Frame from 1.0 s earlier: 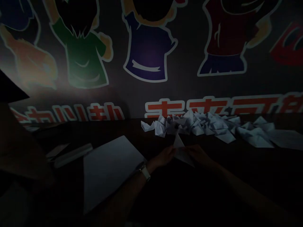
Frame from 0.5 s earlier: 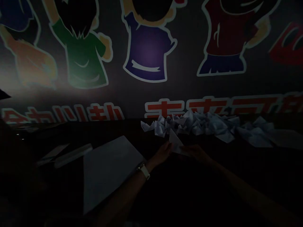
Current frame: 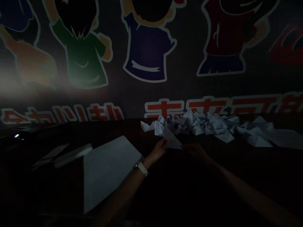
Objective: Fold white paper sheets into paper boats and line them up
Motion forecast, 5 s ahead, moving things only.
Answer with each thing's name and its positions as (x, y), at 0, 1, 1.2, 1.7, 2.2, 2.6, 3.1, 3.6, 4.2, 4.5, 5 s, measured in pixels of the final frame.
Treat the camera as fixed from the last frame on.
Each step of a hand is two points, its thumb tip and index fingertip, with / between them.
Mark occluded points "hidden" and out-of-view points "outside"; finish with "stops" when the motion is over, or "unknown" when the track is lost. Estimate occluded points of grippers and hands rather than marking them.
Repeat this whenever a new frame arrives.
white folded paper boat: (172, 140) (179, 151) (179, 151) (180, 152) (178, 148) (177, 145) (173, 147) (179, 145) (179, 144) (180, 149) (180, 150)
left hand: (168, 140)/(169, 142) (179, 148)/(182, 147) (183, 155)/(183, 147) (178, 156)/(177, 142) (175, 149)/(174, 139) (177, 150)/(174, 140) (174, 153)/(178, 146) (172, 151)/(175, 137) (173, 149)/(177, 137) (177, 148)/(177, 137) (176, 149)/(179, 142)
right hand: (182, 146)/(183, 154) (178, 158)/(179, 157) (179, 159)/(179, 157) (185, 149)/(181, 144) (185, 147)/(181, 141) (181, 151)/(178, 140) (177, 156)/(176, 140) (184, 147)/(181, 137) (185, 149)/(182, 137) (183, 146)/(180, 143) (185, 147)/(180, 143)

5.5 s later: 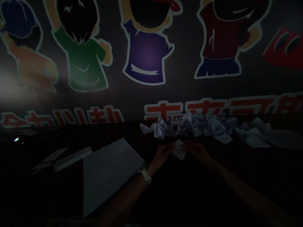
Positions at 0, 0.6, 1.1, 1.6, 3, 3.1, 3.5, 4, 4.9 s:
white folded paper boat: (179, 150) (177, 150) (178, 149) (178, 147) (175, 149) (176, 149) (181, 161) (182, 162) (183, 159)
left hand: (174, 145)/(178, 145) (170, 142)/(169, 137) (175, 146)/(176, 153) (178, 152)/(179, 149) (168, 145)/(171, 148) (168, 144)/(171, 151) (180, 152)/(180, 146) (180, 154)/(177, 143) (176, 151)/(175, 149)
right hand: (184, 147)/(180, 148) (183, 148)/(181, 148) (183, 150)/(180, 149) (184, 149)/(179, 144) (182, 150)/(178, 141) (182, 148)/(178, 144) (182, 148)/(176, 146) (179, 155)/(176, 153) (188, 150)/(182, 147)

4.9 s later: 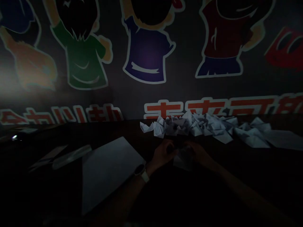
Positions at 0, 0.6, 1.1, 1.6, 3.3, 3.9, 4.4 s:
white folded paper boat: (183, 159) (180, 156) (180, 150) (180, 151) (183, 159) (181, 161) (180, 161)
left hand: (176, 151)/(175, 148) (168, 149)/(172, 154) (175, 156)/(180, 156) (177, 160)/(181, 158) (178, 150)/(179, 154) (177, 150)/(177, 152) unknown
right hand: (188, 150)/(183, 146) (191, 145)/(186, 147) (186, 150)/(182, 147) (187, 152)/(182, 146) (186, 150)/(184, 153) (185, 154)/(182, 154) (184, 154)/(181, 154)

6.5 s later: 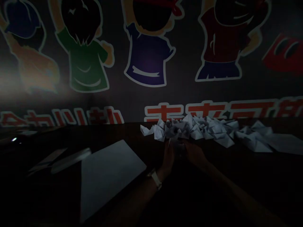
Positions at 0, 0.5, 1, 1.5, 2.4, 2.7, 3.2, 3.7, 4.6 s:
white folded paper boat: (178, 147) (177, 144) (170, 141) (172, 140) (154, 134) (154, 135) (155, 135) (166, 136) (164, 139)
left hand: (174, 144)/(174, 139) (176, 150)/(177, 145) (166, 146)/(165, 142) (178, 154)/(180, 144) (160, 147)/(160, 138) (162, 148)/(165, 146) (161, 149)/(162, 148) (164, 148)/(167, 144) (171, 157)/(172, 152)
right hand: (186, 151)/(181, 143) (182, 148)/(182, 151) (179, 147)/(178, 146) (182, 151)/(177, 147) (175, 158)/(171, 150) (174, 158)/(170, 154) (175, 158)/(170, 156) (174, 158)/(170, 156) (177, 158)/(171, 152)

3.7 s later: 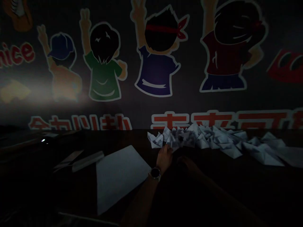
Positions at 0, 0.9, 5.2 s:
white paper sheet: (120, 175) (120, 175) (194, 145)
left hand: (170, 154)/(173, 151) (177, 164)/(178, 159) (181, 147)/(177, 146)
right hand: (180, 165)/(176, 163) (183, 166)/(177, 159) (204, 142)/(201, 139)

